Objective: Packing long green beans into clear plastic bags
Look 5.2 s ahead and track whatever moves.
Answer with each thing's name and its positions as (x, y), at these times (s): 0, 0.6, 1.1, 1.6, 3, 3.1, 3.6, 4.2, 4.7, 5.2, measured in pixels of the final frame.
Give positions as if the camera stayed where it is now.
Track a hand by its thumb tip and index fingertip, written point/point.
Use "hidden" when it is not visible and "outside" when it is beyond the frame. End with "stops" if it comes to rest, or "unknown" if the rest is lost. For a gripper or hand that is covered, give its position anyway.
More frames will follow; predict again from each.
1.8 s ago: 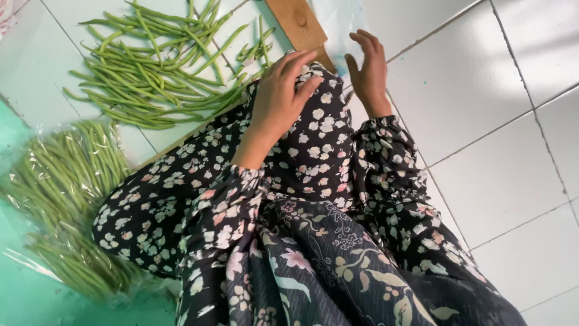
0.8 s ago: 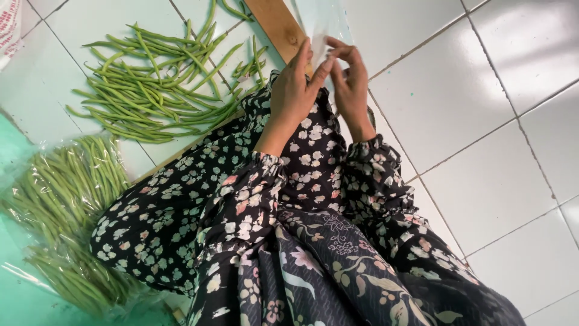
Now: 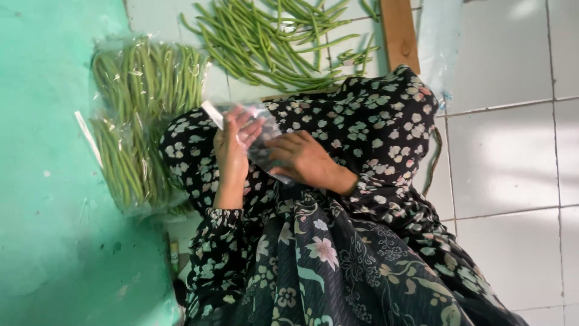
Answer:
clear plastic bag: (253, 140) (297, 141) (292, 138) (284, 133) (185, 72) (187, 73) (196, 76) (206, 88) (230, 98) (240, 96)
pile of loose green beans: (267, 45) (267, 45) (267, 45) (267, 45) (262, 36) (263, 37) (274, 32) (264, 43) stops
long green bean: hidden hidden hidden hidden hidden hidden hidden (289, 56) (306, 42) (316, 49)
left hand: (227, 118)/(241, 107) (273, 133)/(286, 127) (284, 128)/(279, 126) (281, 115)/(281, 114) (173, 85)/(172, 82) (172, 85)/(170, 81) (179, 78)/(181, 72) (194, 86)/(192, 80) (213, 95)/(210, 92) (225, 95)/(223, 92)
right hand: (268, 170)/(272, 155) (315, 119)/(318, 122) (306, 137)/(313, 122) (309, 125)/(301, 106) (252, 73)/(238, 56) (260, 68)/(241, 57) (309, 73)/(290, 59) (302, 61)/(299, 50) (316, 38)/(298, 45) (289, 64)/(289, 60)

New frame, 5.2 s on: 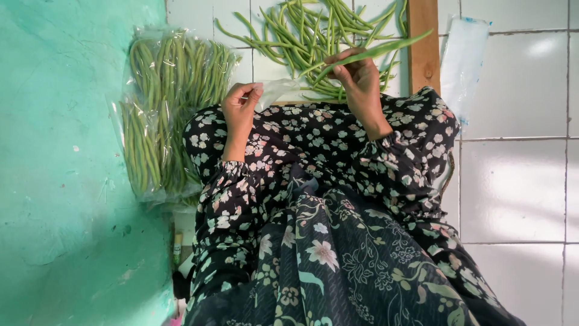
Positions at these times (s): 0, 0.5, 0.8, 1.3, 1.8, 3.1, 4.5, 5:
clear plastic bag: (276, 92) (301, 96) (306, 97) (303, 86) (275, 72) (278, 77) (310, 90) (327, 91)
long green bean: (366, 53) (374, 87) (332, 84) (311, 88) (285, 69) (288, 75) hidden hidden
long green bean: hidden hidden hidden hidden hidden (351, 26) (374, 65) (354, 85)
left hand: (262, 89)/(259, 86) (293, 94)/(292, 86) (297, 96)/(296, 96) (288, 77)/(289, 75) (259, 70)/(260, 65) (264, 81)/(261, 73) (295, 92)/(290, 84) (313, 97)/(311, 91)
right hand: (336, 65)/(337, 61) (330, 78)/(332, 72) (324, 87)/(321, 81) (333, 71)/(343, 66) (336, 68)/(337, 56) (396, 46)/(392, 41) (428, 71)/(423, 69) (385, 81)/(383, 74)

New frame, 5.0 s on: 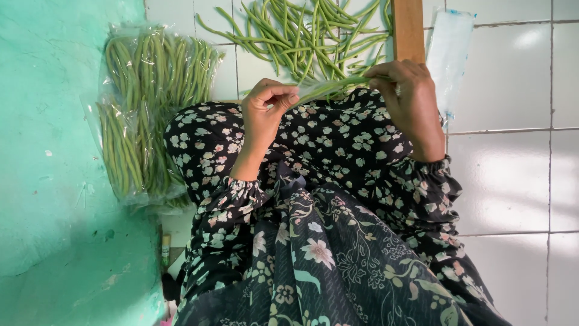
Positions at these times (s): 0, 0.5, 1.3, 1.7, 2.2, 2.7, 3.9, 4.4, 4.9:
clear plastic bag: (312, 91) (300, 96) (303, 98) (304, 99) (303, 95) (264, 71) (265, 86) (272, 89) (273, 92)
long green bean: (339, 83) (344, 74) (352, 70) (339, 88) (310, 92) (270, 68) hidden hidden hidden
long green bean: hidden hidden hidden hidden hidden hidden (340, 40) (352, 38) (385, 26)
left hand: (298, 97)/(296, 90) (283, 96)/(277, 88) (286, 98)/(281, 88) (289, 99)/(284, 90) (288, 97)/(284, 89) (246, 68)/(244, 64) (249, 91)/(247, 83) (252, 91)/(251, 84) (256, 93)/(254, 85)
right hand: (371, 79)/(368, 72) (405, 71)/(402, 64) (413, 70)/(410, 66) (384, 80)/(382, 76) (334, 80)/(344, 57) (329, 56)/(334, 48) (330, 42)/(328, 36) (335, 39)/(336, 33) (375, 30)/(368, 22)

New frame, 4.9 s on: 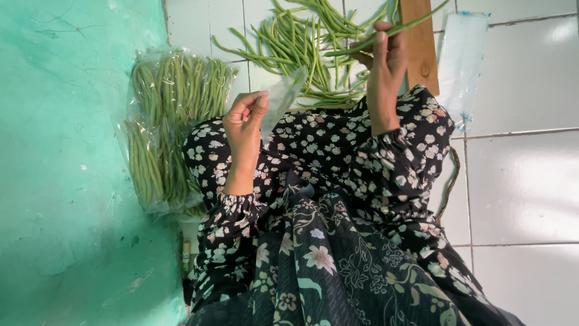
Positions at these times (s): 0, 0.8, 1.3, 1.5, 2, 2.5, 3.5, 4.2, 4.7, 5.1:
clear plastic bag: (282, 101) (307, 98) (268, 80) (262, 82) (258, 91) (269, 95) (289, 101) (314, 108) (304, 107) (312, 129)
long green bean: (391, 32) (343, 67) hidden hidden hidden hidden hidden hidden hidden hidden
long green bean: hidden hidden hidden hidden (326, 65) (369, 42) (399, 73) (331, 85) (317, 97) hidden
left hand: (266, 103)/(264, 96) (293, 101)/(292, 95) (253, 87)/(251, 81) (250, 94)/(249, 88) (247, 95)/(247, 90) (253, 101)/(252, 96) (277, 104)/(273, 99) (297, 111)/(294, 107) (284, 109)/(285, 104) (291, 138)/(314, 134)
right hand: (381, 36)/(373, 29) (334, 71)/(333, 68) (337, 38)/(335, 27) (314, 80)/(310, 73) (322, 92)/(318, 91) (413, 32)/(414, 22) (469, 51)/(469, 34) (342, 75)/(346, 71) (308, 147)/(305, 81) (319, 116)/(299, 110)

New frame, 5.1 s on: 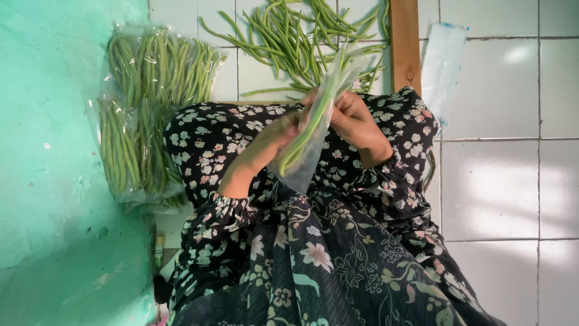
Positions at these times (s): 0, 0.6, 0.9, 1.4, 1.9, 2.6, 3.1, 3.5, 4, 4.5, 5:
clear plastic bag: (315, 122) (295, 91) (294, 87) (210, 67) (217, 71) (232, 65) (250, 65) (265, 71) (268, 77) (252, 67) (270, 73)
long green bean: (271, 90) (271, 90) (271, 90) (271, 90) (265, 85) (303, 16) (298, 41) (251, 48) (205, 72) (237, 76) (254, 74)
left hand: (294, 131)/(315, 128) (297, 118)/(302, 108) (306, 123)/(295, 100) (233, 84)/(221, 73) (243, 86)/(231, 73) (248, 89)/(243, 78) (253, 96)/(253, 86) (257, 98)/(258, 91) (258, 98)/(260, 96) (262, 98)/(263, 90) (279, 98)/(278, 97)
right hand: (324, 109)/(303, 103) (315, 95)/(317, 93) (303, 98)/(309, 89) (296, 75)/(291, 74) (285, 99)/(274, 95) (349, 31)/(351, 25) (335, 59)/(333, 51) (302, 33)/(298, 32) (292, 63)/(286, 63) (293, 56)/(298, 33) (291, 96)/(294, 91)

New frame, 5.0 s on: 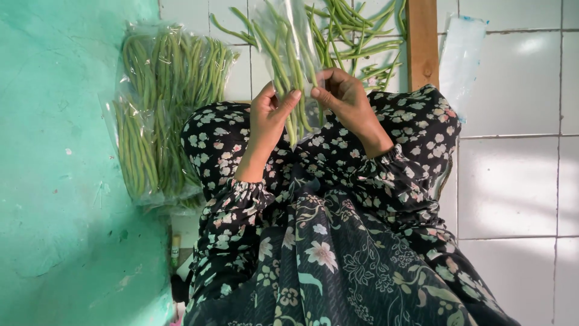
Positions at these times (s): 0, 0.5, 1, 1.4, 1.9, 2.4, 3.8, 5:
clear plastic bag: (291, 68) (290, 73) (244, 71) (254, 74) (258, 72) (266, 70) (291, 89) (315, 88)
long green bean: hidden hidden hidden (334, 64) (329, 55) (341, 44) (293, 83) (348, 65)
left hand: (301, 94)/(299, 94) (312, 100)/(305, 86) (262, 88)/(253, 75) (268, 91)/(260, 76) (268, 88)/(265, 74) (274, 90)/(272, 76) (290, 100)/(289, 83) (335, 134)/(326, 119)
right hand: (312, 92)/(315, 87) (306, 98)/(313, 92) (344, 59)/(339, 56) (336, 92)/(329, 87) (330, 65)/(328, 58) (348, 63)/(347, 47) (294, 71)/(289, 73) (357, 116)/(350, 115)

